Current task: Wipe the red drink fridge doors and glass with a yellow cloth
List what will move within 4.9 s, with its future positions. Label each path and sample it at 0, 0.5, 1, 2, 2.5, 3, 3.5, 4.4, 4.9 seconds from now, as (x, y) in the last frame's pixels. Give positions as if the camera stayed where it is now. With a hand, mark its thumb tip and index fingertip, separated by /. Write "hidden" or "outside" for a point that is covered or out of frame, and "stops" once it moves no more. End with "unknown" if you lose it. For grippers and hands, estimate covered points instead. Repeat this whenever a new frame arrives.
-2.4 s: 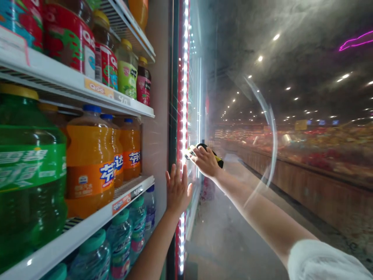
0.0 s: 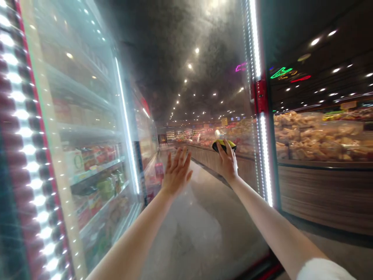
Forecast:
yellow and black cloth: (224, 146) (238, 136) (247, 131) (254, 126) (249, 110) (242, 112) (231, 120) (181, 142) (161, 137)
left hand: (190, 171)/(190, 152) (206, 165)/(209, 147) (222, 159)/(229, 143) (231, 151)/(238, 136) (224, 149)/(230, 133) (213, 151)/(217, 134) (199, 156)/(200, 137) (161, 172)/(158, 151) (140, 180)/(135, 159)
right hand: (220, 154)/(214, 141) (237, 143)/(232, 133) (246, 137)/(241, 129) (254, 132)/(250, 122) (248, 119)/(245, 108) (237, 119)/(236, 109) (227, 127)/(224, 118) (180, 149)/(169, 141) (156, 145)/(145, 134)

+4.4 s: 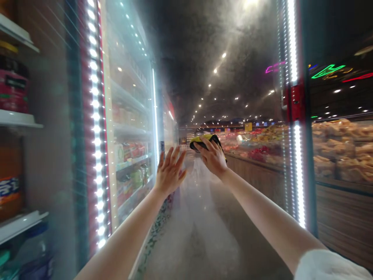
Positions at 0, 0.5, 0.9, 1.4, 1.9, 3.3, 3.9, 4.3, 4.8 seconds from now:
yellow and black cloth: (206, 144) (188, 137) (180, 139) (169, 144) (146, 154) (119, 137) (153, 135) (197, 124) (216, 121)
left hand: (186, 169)/(186, 150) (168, 173)/(166, 155) (149, 179)/(147, 161) (132, 183)/(128, 165) (120, 192)/(115, 173) (113, 164)/(105, 146) (134, 152)/(130, 134) (155, 147)/(153, 129) (179, 143)/(180, 126)
right hand: (204, 150)/(195, 142) (183, 145)/(176, 134) (176, 146)/(168, 137) (165, 152)/(155, 143) (138, 164)/(129, 156) (110, 144)/(99, 133) (151, 140)/(138, 128) (190, 132)/(185, 118) (211, 130)/(206, 116)

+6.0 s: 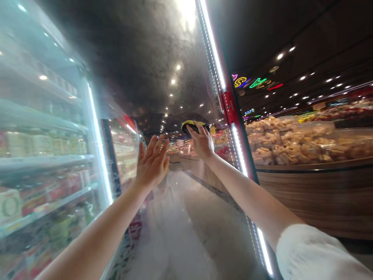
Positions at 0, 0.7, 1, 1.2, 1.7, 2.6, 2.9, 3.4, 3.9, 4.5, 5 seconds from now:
yellow and black cloth: (195, 128) (223, 150) (230, 178) (237, 178) (244, 191) (244, 189) (249, 209) (238, 208) (235, 212) (221, 213) (206, 230)
left hand: (168, 158)/(170, 140) (206, 192)/(209, 177) (216, 211)/(221, 196) (217, 216)/(224, 200) (223, 224)/(231, 209) (233, 236)/(240, 218) (230, 244)/(235, 220) (218, 257)/(220, 227) (193, 275)/(198, 238) outside/(180, 251) outside/(163, 264)
right hand: (197, 135)/(189, 125) (225, 156)/(220, 147) (234, 183)/(227, 174) (238, 189)/(233, 178) (244, 200)/(240, 188) (246, 199)/(241, 184) (253, 218)/(244, 203) (246, 219)/(232, 210) (241, 224)/(226, 213) (226, 233)/(211, 214) (210, 246)/(194, 233)

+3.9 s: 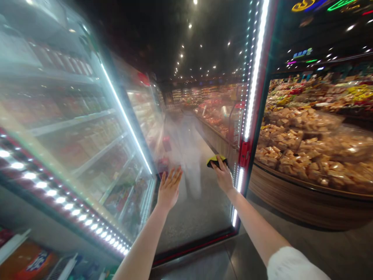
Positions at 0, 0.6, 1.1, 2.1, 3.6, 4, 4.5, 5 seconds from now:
yellow and black cloth: (217, 163) (205, 161) (190, 168) (172, 178) (111, 199) (87, 196) (72, 201) (66, 204)
left hand: (175, 187)/(183, 171) (160, 190)/(168, 175) (146, 193)/(155, 178) (123, 205)/(131, 187) (69, 222)/(69, 203) (55, 230)/(61, 207) (41, 241)/(51, 217) (36, 243)/(42, 222)
right hand: (219, 171)/(209, 161) (205, 173)/(197, 160) (191, 177)/(180, 167) (173, 187)/(161, 178) (114, 205)/(98, 202) (89, 205)/(72, 200) (68, 211)/(55, 209) (56, 218)/(44, 213)

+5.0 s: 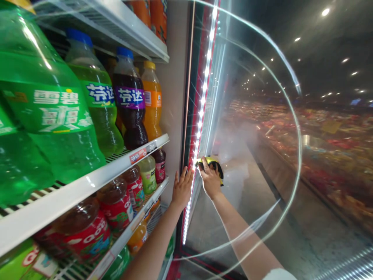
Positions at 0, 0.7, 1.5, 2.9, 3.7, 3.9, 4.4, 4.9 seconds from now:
yellow and black cloth: (210, 166) (210, 172) (213, 162) (223, 169) (275, 153) (300, 173) (334, 171) outside
left hand: (189, 184)/(195, 171) (211, 182)/(209, 164) (217, 168)/(216, 155) (226, 176)/(232, 168) (281, 166)/(286, 150) (296, 180)/(315, 173) (332, 183)/(350, 170) (372, 190)/outside
right hand: (203, 173)/(197, 165) (231, 173)/(226, 167) (255, 178)/(248, 169) (272, 185)/(266, 172) (335, 197)/(341, 181) (352, 202)/(357, 185) outside outside

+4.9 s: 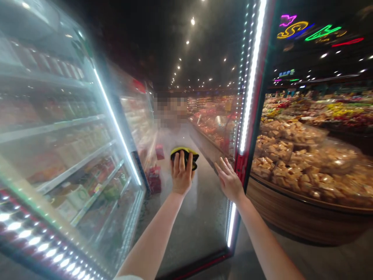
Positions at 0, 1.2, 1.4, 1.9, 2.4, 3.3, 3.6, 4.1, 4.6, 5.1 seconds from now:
yellow and black cloth: (184, 158) (223, 157) (229, 151) (234, 145) (234, 135) (206, 150) (174, 147) (145, 153) (111, 154) (95, 153)
left hand: (190, 169)/(190, 156) (224, 164)/(231, 158) (228, 159)/(235, 156) (233, 152)/(241, 148) (232, 142)/(242, 135) (204, 158)/(215, 151) (178, 160)/(184, 144) (152, 163)/(155, 145) (123, 164)/(121, 145) (102, 164)/(104, 147)
right hand: (223, 176)/(213, 163) (241, 160)/(233, 157) (243, 159)/(235, 156) (246, 155)/(238, 148) (249, 146)/(242, 135) (223, 152)/(216, 139) (214, 153)/(207, 139) (193, 156)/(184, 142) (175, 159)/(161, 146) (149, 164)/(128, 152)

